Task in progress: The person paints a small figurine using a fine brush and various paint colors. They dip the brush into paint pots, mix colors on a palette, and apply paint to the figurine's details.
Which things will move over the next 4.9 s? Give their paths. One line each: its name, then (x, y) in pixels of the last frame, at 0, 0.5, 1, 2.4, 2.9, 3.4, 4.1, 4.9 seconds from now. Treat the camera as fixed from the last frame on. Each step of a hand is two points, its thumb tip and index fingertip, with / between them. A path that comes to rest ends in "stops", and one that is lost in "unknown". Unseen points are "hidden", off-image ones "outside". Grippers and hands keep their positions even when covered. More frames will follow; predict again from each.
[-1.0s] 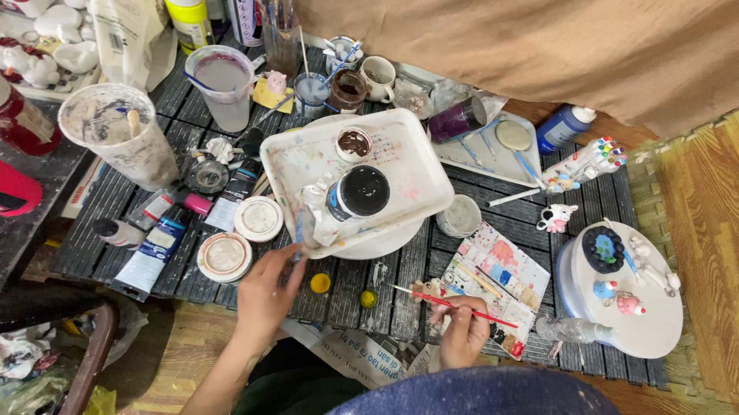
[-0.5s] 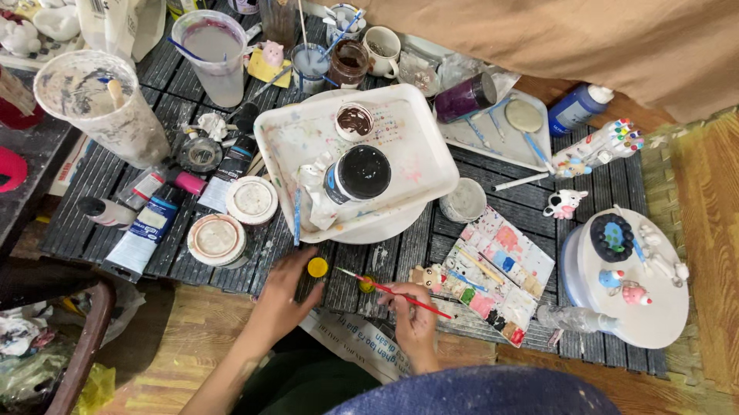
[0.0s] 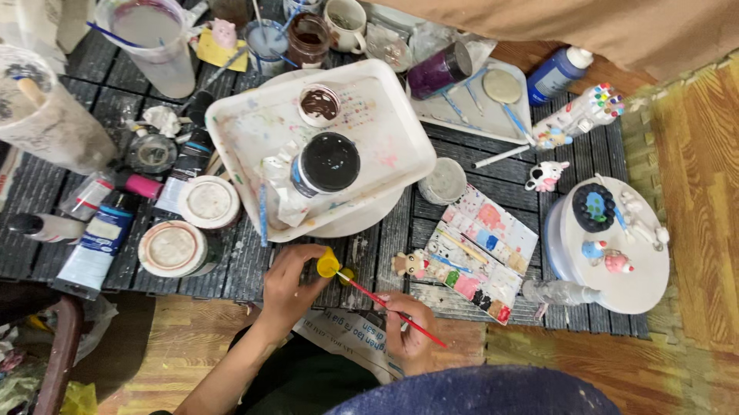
red fine paintbrush: (389, 308) (390, 308) (389, 299) (394, 304) (396, 292) (481, 319) (511, 327) (514, 326)
small yellow paint pot: (327, 266) (335, 264) (335, 262) (341, 267) (342, 268) (369, 284) stops
left hand: (327, 270)/(320, 251) (336, 266)/(327, 251) (335, 267)/(327, 249) (338, 269)/(332, 253) (340, 273)/(333, 255) (368, 291)/(371, 269) (374, 286)/(374, 265) (375, 287)/(376, 265)
right hand: (391, 307)/(393, 304) (386, 305)/(386, 301) (388, 298)/(386, 292) (392, 305)/(391, 300) (406, 291)/(397, 289) (484, 319)/(480, 317) (512, 325)/(510, 319) (511, 321)/(504, 316)

